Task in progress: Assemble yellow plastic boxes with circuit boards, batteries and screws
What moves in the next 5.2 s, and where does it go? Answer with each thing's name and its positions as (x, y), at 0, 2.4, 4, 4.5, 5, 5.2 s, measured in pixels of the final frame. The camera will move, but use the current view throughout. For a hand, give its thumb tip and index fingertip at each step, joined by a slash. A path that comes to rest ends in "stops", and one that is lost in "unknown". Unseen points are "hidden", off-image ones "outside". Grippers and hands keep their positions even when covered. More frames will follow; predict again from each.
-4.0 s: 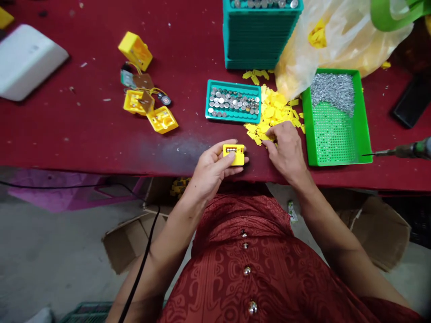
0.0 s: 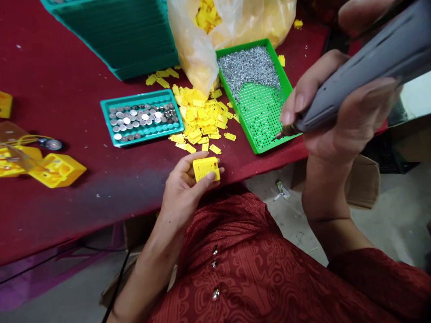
yellow plastic box: (206, 170) (223, 178) (234, 182) (195, 197) hidden hidden
small yellow battery cover: (207, 166) (224, 175) (235, 179) (193, 193) hidden hidden
left hand: (221, 171)/(207, 155) (231, 179)/(230, 167) (238, 181)/(248, 179) (205, 194)/(204, 186) (111, 244)/(126, 239) (5, 217)/(8, 200)

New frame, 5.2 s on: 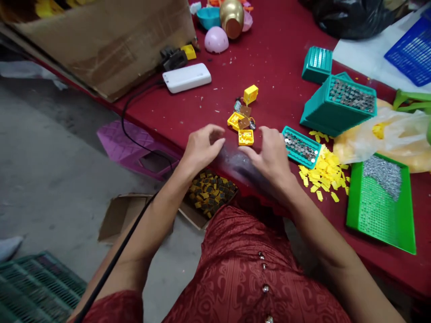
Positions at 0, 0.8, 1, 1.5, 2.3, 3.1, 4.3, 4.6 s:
yellow box with wired brown circuit board: (246, 137) (271, 177) (269, 177) (265, 166) (266, 168) (262, 182) (284, 202) (280, 191)
yellow box with wired green circuit board: (236, 121) (249, 151) (253, 153) (235, 128) (232, 125) stops
left hand: (224, 140)/(225, 133) (243, 158)/(253, 143) (251, 160)/(259, 141) (230, 139)/(235, 121) (269, 177)/(257, 159) (279, 192)/(267, 178) (283, 195)/(290, 199) (282, 188)/(284, 186)
right hand: (243, 145)/(256, 132) (266, 181)/(272, 164) (258, 173)/(265, 160) (262, 150)/(258, 152) (268, 142)/(263, 141) (272, 145)/(268, 150) (294, 189)/(289, 179) (299, 182)/(292, 179)

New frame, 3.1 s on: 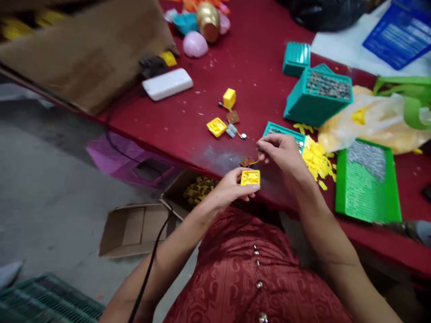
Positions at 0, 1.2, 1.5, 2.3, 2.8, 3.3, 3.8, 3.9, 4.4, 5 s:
yellow box with wired brown circuit board: (251, 179) (274, 197) (269, 186) (278, 185) (277, 186) (278, 187) (280, 191) (281, 191) (276, 190) (274, 207)
left hand: (266, 187)/(256, 175) (272, 189)/(279, 192) (270, 182)/(272, 180) (277, 185)/(277, 179) (281, 187)/(278, 183) (283, 188)/(280, 183) (286, 191)/(287, 192) (287, 192)/(290, 191) (294, 192)/(287, 187) (295, 213)/(294, 209)
right hand: (257, 142)/(254, 147) (284, 183)/(278, 173) (288, 176)/(281, 173) (289, 181)/(287, 180) (285, 187)/(281, 184) (285, 189)/(282, 190) (286, 193)/(285, 200) (288, 192)/(287, 200) (312, 191)/(307, 190) (286, 195)/(279, 178)

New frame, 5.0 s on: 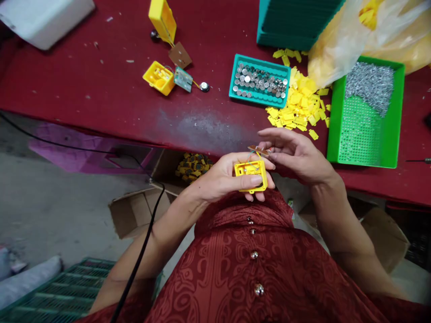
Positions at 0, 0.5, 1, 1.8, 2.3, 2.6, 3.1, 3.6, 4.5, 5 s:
yellow box with wired brown circuit board: (251, 175) (233, 170) (223, 173) (231, 172) (233, 170) (233, 168) (234, 167) (232, 164) (236, 162) (252, 152)
left hand: (272, 179)/(274, 172) (252, 168)/(249, 161) (231, 177)/(244, 159) (236, 192)/(247, 160) (241, 186)/(250, 155) (240, 184)/(246, 154) (239, 177)/(242, 146) (240, 177)/(238, 145) (246, 164)/(241, 144) (256, 152)/(255, 135)
right hand: (264, 157)/(256, 136) (257, 151)/(252, 147) (249, 185)/(241, 193) (246, 167)/(236, 170) (246, 166)/(235, 170) (245, 166)/(236, 171) (238, 165)/(243, 171) (235, 163)/(239, 168) (249, 161)/(240, 163) unknown

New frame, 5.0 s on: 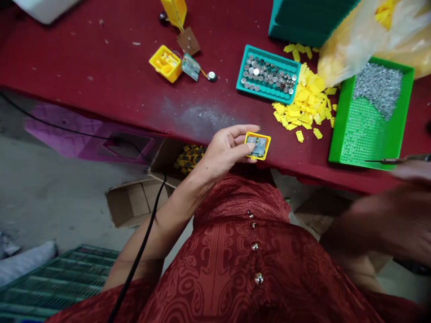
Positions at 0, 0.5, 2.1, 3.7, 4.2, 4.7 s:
grey electric screwdriver: (412, 161) outside hidden hidden hidden outside
yellow box with wired brown circuit board: (257, 146) (290, 148) (306, 158) (313, 176) (298, 155) (252, 141)
left hand: (261, 146)/(260, 129) (305, 148)/(294, 133) (315, 160)/(308, 146) (321, 176)/(326, 179) (297, 158)/(308, 147) (270, 148)/(266, 127)

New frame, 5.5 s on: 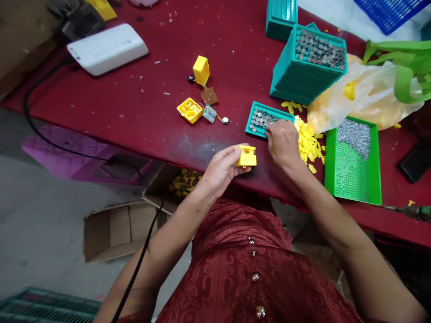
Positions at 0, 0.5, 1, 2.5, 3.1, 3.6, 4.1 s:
yellow box with wired brown circuit board: (246, 156) (249, 157) (250, 158) (243, 158) (249, 157) (258, 165) (259, 165)
left hand: (245, 148)/(250, 148) (248, 150)/(253, 149) (257, 152)/(258, 150) (246, 159)/(243, 146) (254, 163)/(252, 147) (263, 168)/(259, 154) (265, 166)/(264, 157)
right hand: (270, 133)/(262, 135) (270, 132)/(267, 134) (256, 149)/(250, 150) (257, 131)/(252, 133) (255, 156)/(255, 159) (261, 158)/(272, 154) (288, 161)/(284, 162)

